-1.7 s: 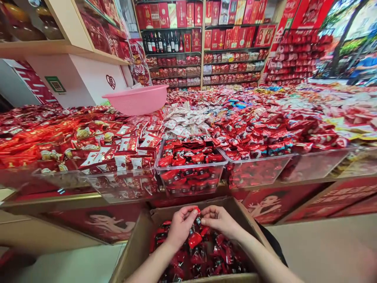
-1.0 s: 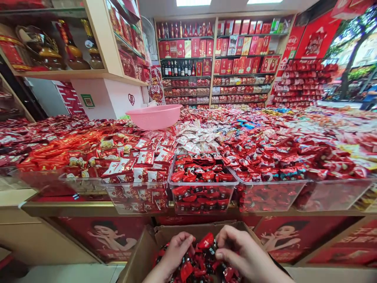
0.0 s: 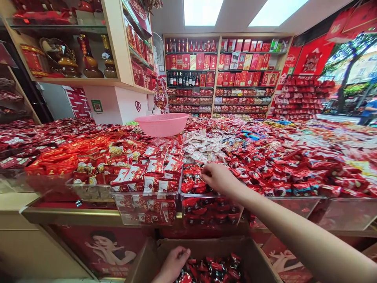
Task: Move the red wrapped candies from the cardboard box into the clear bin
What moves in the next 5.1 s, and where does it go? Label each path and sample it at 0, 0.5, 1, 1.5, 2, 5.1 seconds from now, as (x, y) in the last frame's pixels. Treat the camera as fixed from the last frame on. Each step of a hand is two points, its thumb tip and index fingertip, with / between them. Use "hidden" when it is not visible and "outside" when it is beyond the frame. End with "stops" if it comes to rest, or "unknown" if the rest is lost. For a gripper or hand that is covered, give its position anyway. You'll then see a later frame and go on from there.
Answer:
handful of red wrapped candies: (185, 276) (196, 275) (201, 269) (204, 276) (198, 275) hidden
red wrapped candy: hidden hidden (209, 263) (205, 251) (209, 263) hidden
left hand: (191, 249)/(191, 257) (199, 248)/(199, 256) (199, 243)/(200, 244) (204, 249)/(204, 251) (201, 252)/(199, 245) unknown
right hand: (201, 179)/(203, 183) outside/(198, 265) (207, 269)/(205, 257) (213, 247)/(213, 254) (212, 274)/(206, 263) (225, 176)/(226, 179)

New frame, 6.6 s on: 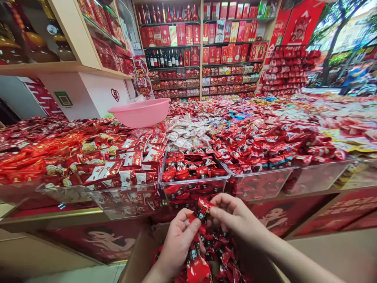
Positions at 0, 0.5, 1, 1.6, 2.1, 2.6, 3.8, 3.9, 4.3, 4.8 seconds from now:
handful of red wrapped candies: (197, 264) (178, 251) (186, 242) (188, 241) hidden hidden hidden hidden hidden hidden
red wrapped candy: (203, 209) (195, 207) hidden hidden hidden hidden hidden hidden hidden hidden
red wrapped candy: hidden hidden hidden hidden (192, 242) (201, 220) (199, 165) (200, 166) (198, 169) (197, 169)
left hand: (202, 222)/(201, 222) (185, 226)/(188, 226) (187, 230)/(187, 234) (189, 228)/(189, 232) (189, 223)/(191, 224) (198, 221)/(198, 213) (195, 168)/(199, 166) (197, 171)/(199, 168) (193, 173)/(195, 175) (183, 179)/(193, 177)
right hand: (212, 212)/(211, 208) (207, 213)/(200, 208) (167, 149)/(172, 148) (165, 151)/(170, 151) (199, 247)/(192, 241) (210, 221)/(208, 225) (208, 171)/(208, 176) (209, 170)/(209, 176) (208, 170)/(202, 166) (208, 174)/(203, 175)

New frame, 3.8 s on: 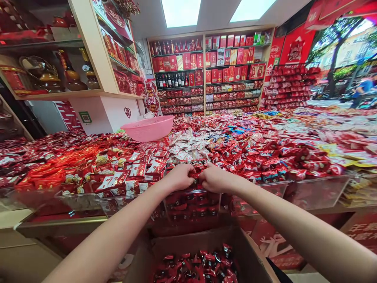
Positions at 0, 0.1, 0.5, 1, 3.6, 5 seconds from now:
left hand: (193, 180)/(196, 178) (195, 183)/(197, 180) (191, 184)/(193, 186) (182, 189)/(191, 187) unknown
right hand: (204, 182)/(205, 187) (205, 182)/(206, 188) (204, 181)/(199, 178) (204, 186)/(200, 186) (197, 174)/(194, 177) (206, 272)/(204, 278)

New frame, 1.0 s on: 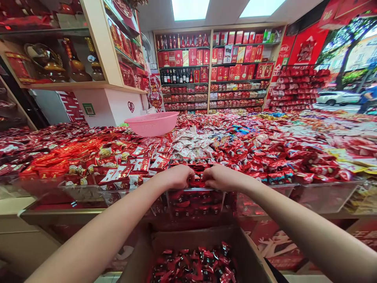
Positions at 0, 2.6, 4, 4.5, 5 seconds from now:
handful of red wrapped candies: hidden hidden hidden (194, 272) (194, 260)
right hand: (209, 184)/(204, 184) (201, 172)/(198, 174) (207, 269)/(205, 274) outside/(201, 268) (208, 269)/(199, 266)

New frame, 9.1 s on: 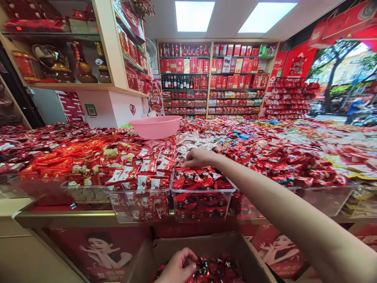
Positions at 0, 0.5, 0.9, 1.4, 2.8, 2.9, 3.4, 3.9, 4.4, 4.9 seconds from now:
handful of red wrapped candies: (196, 266) (205, 249) (206, 258) (201, 277) hidden hidden hidden hidden hidden hidden
red wrapped candy: hidden (213, 231) (213, 234) (219, 168) hidden hidden hidden hidden hidden hidden
red wrapped candy: hidden hidden hidden hidden (207, 229) (207, 230) (192, 166) (207, 172) (211, 178) hidden
left hand: (197, 266)/(197, 263) (207, 243)/(208, 226) (206, 235)/(210, 239) (208, 267)/(210, 268) (207, 231)/(207, 228) (206, 230)/(208, 230) (194, 171)/(191, 166) (209, 173)/(209, 173) (212, 180)/(214, 180) outside
right hand: (182, 170)/(188, 170) (211, 222)/(212, 222) (217, 229)/(214, 226) (225, 169)/(221, 168) (216, 229)/(216, 234) (217, 232)/(216, 236) (212, 175)/(207, 176) (214, 183)/(211, 186) (223, 175)/(219, 176) outside/(209, 263)

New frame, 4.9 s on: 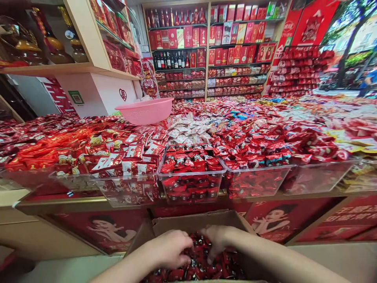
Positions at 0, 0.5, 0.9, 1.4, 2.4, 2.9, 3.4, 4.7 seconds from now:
handful of red wrapped candies: (199, 248) (189, 247) (186, 238) (186, 233) (187, 231) (186, 230) (180, 241) (175, 239)
red wrapped candy: hidden hidden hidden hidden hidden hidden (193, 222) (198, 135)
left hand: (189, 266)/(194, 256) (189, 276)/(189, 255) (181, 254)/(185, 241) (188, 229)/(189, 224) (187, 226)/(185, 229) (186, 227)/(184, 230) (186, 225)/(187, 226) (185, 236)/(185, 235)
right hand: (215, 265)/(200, 238) (211, 280)/(194, 255) (201, 244)/(198, 239) (194, 237)/(194, 227) (191, 223)/(193, 224) (192, 221)/(189, 222) (192, 230)/(188, 214) (203, 139)/(202, 141)

